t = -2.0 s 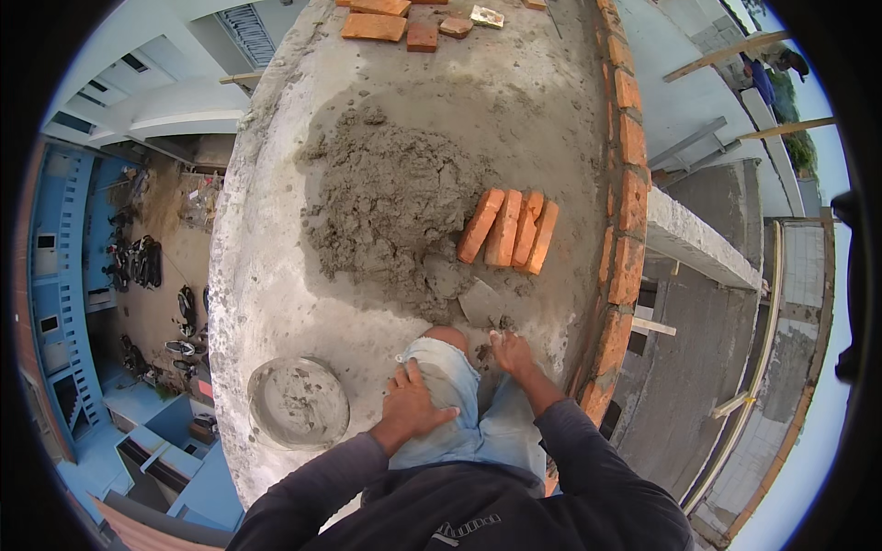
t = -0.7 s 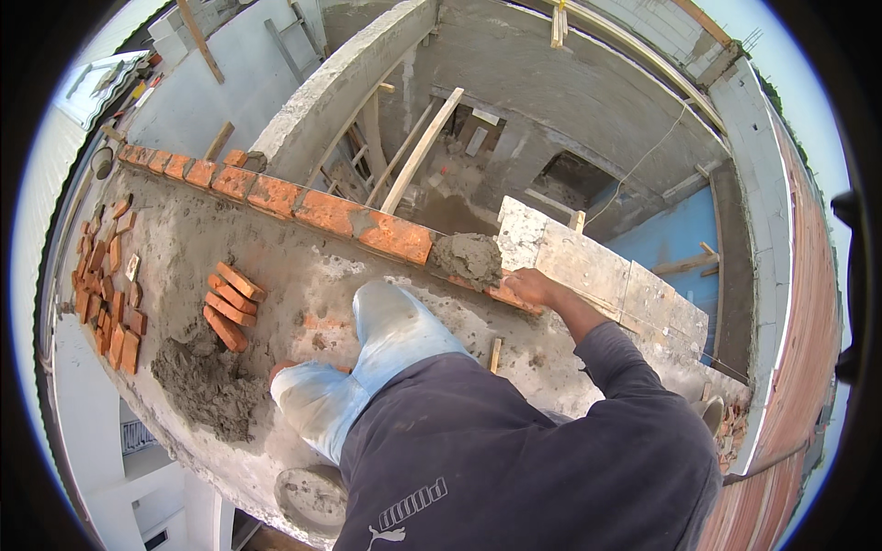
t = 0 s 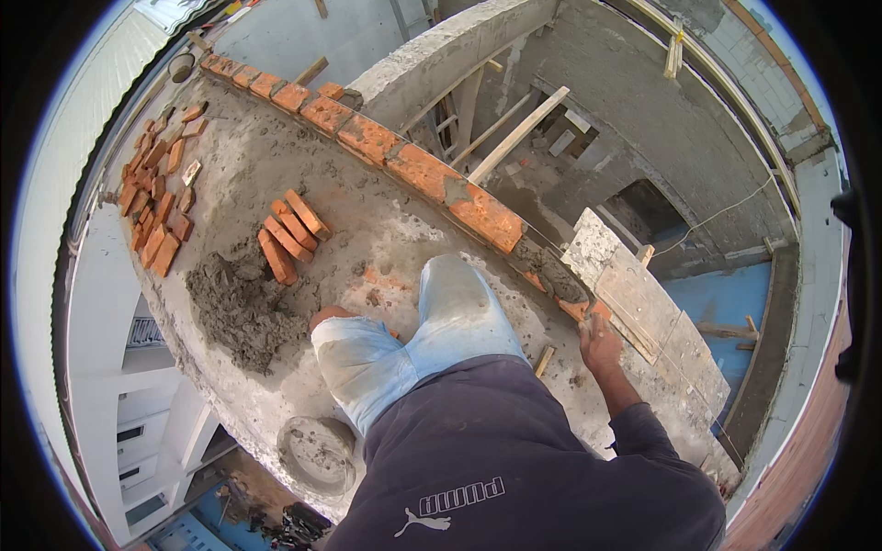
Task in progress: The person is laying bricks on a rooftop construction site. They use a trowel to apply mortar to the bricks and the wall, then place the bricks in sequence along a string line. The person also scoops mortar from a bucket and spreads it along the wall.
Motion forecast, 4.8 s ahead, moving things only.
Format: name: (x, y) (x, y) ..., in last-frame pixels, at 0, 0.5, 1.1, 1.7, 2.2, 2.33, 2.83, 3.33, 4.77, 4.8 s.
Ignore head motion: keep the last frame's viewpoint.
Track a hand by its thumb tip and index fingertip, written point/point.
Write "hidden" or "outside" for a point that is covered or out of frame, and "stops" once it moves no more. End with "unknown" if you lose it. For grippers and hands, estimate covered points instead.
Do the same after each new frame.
steel trowel with wooden handle: (566, 285) (361, 269) (317, 311) (445, 269) (578, 291) (580, 294) (551, 274) (606, 303) (524, 248) (506, 238)
left hand: (376, 452)/(386, 453) (375, 364)/(318, 372) (375, 364)/(322, 372) (353, 361)/(309, 359) (347, 354)/(311, 351) (350, 356)/(313, 351) (349, 357)/(308, 352) (356, 362)/(311, 357) (363, 360)/(317, 361) (363, 360)/(317, 361)
right hand: (583, 325)/(596, 315) (381, 272)/(392, 270) (333, 303)/(344, 295) (482, 296)/(484, 305) (592, 330)/(596, 329) (590, 333)/(593, 332) (555, 295)/(555, 299) (619, 336)/(625, 338) (553, 283)/(561, 279) (535, 272)/(543, 268)

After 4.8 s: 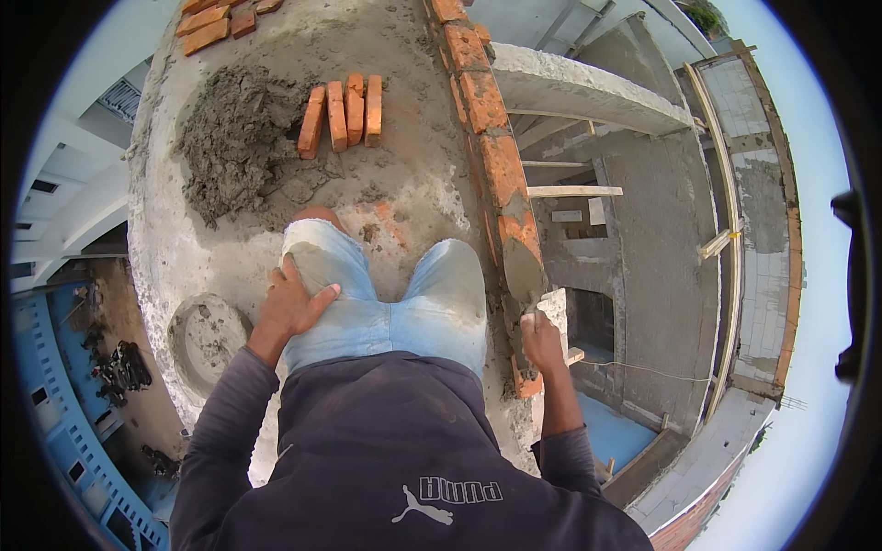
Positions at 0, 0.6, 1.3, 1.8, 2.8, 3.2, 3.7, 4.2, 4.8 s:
steel trowel with wooden handle: (522, 277) (393, 189) (393, 189) (393, 189) (393, 188) (417, 210) (544, 341) stops
orange clay brick: (373, 109) (373, 109) (453, 215) (553, 331) (529, 319) (535, 326) stops
left hand: (334, 291)/(281, 256) (335, 289)/(280, 262) (329, 287)/(277, 253) (338, 275)/(313, 224) (405, 234)/(396, 233) (409, 251)/(399, 241) (516, 327)/(526, 297) stops
right hand: (526, 322)/(531, 322) (369, 149)/(393, 135) (484, 239)/(461, 210) (522, 357)/(553, 330) (506, 339)/(532, 314) (473, 304)/(474, 288) (503, 381)/(516, 379) (503, 384)/(523, 378) (499, 385)/(514, 380)

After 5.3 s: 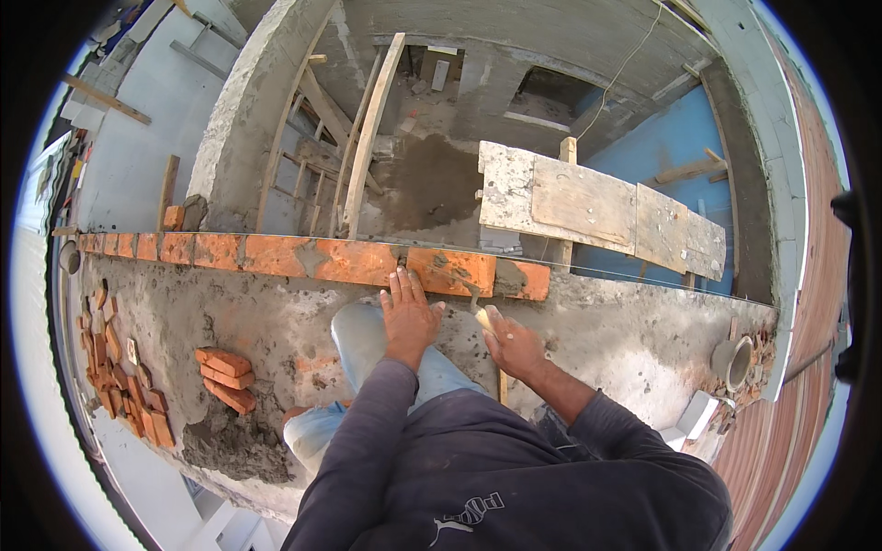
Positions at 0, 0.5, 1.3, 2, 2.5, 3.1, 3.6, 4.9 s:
steel trowel with wooden handle: (460, 281) (460, 278) (388, 230) (413, 271) (426, 260) (525, 294) (499, 289) (409, 274)
left hand: (440, 304)/(411, 273) (443, 308)/(411, 272) (416, 308)/(382, 268) (352, 380)/(317, 366) (329, 443)/(295, 443) stops
right hand: (488, 337)/(492, 310) (482, 334)/(488, 304) (429, 255)/(427, 237) (450, 329)/(451, 317) (431, 319)/(444, 309) (524, 334)/(528, 336) (512, 349)/(508, 349) (417, 318)/(419, 330)

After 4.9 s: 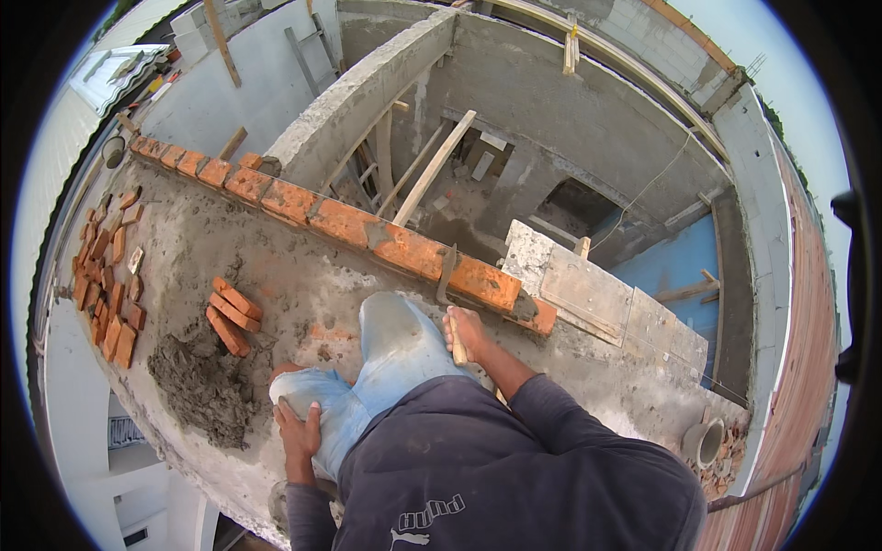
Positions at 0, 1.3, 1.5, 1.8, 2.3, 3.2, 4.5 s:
steel trowel with wooden handle: (446, 280) (475, 270) (454, 279) (480, 305) (488, 259) (485, 255) (455, 304)
right hand: (448, 310)/(445, 322) (488, 300)/(494, 306) (468, 311)/(478, 317) (505, 341)/(506, 339) (511, 288)/(512, 288) (516, 262)/(523, 266) (472, 313)/(479, 313)

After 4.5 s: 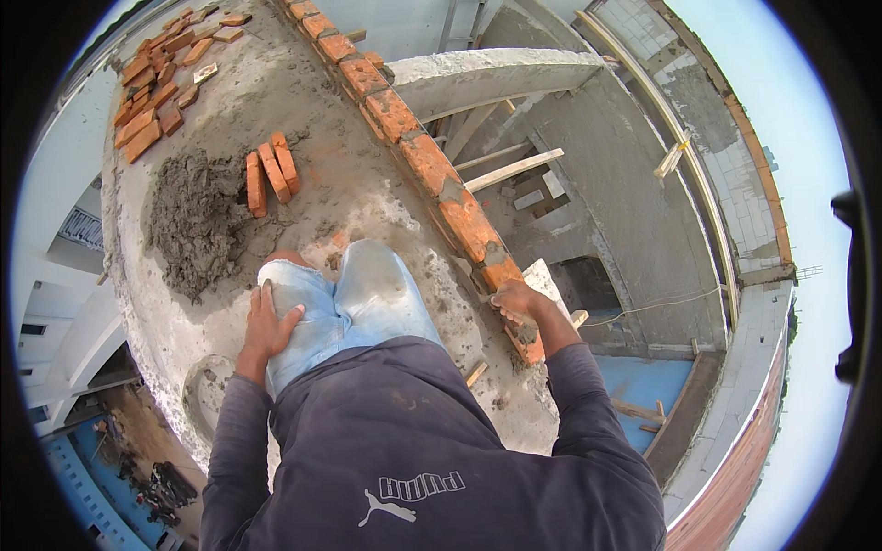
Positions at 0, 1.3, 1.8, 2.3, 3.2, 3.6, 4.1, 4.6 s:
steel trowel with wooden handle: (482, 291) (477, 291) (476, 291) (452, 309) (491, 319) (509, 347) (433, 295) (470, 311)
right hand: (493, 307)/(496, 311) (483, 326)/(494, 318) (476, 327)/(487, 321) (486, 330)/(488, 329) (496, 346)/(506, 339) (509, 379)/(525, 372) (444, 323)/(453, 319) (474, 340)/(482, 336)

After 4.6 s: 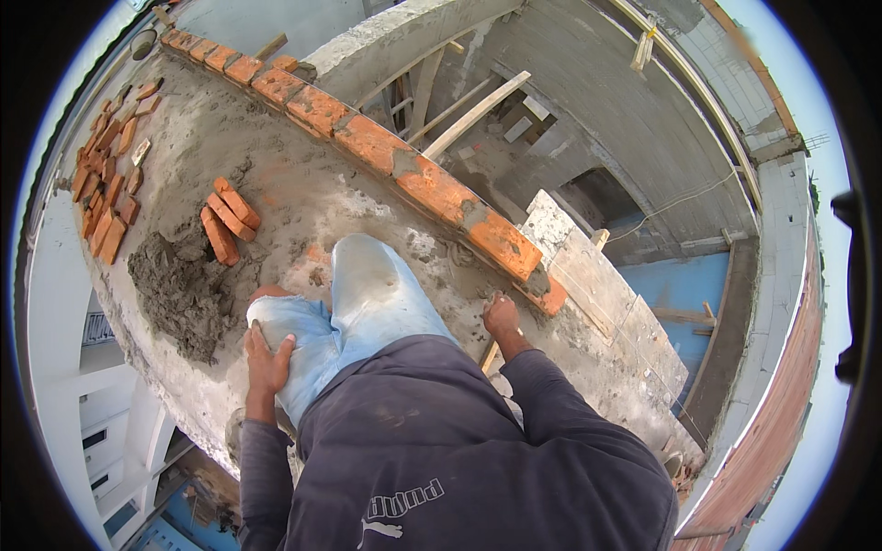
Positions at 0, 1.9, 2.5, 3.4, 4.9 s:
steel trowel with wooden handle: (474, 275) (481, 313) (519, 318) (531, 301) (653, 520)
left hand: (290, 340)/(252, 320) (283, 344)/(276, 342) (287, 363)/(274, 354) (369, 366)/(358, 344) (443, 400)/(446, 368)
right hand: (486, 304)/(495, 297) (484, 362)/(487, 354) (510, 363)/(525, 354) (507, 391)/(527, 376) outside

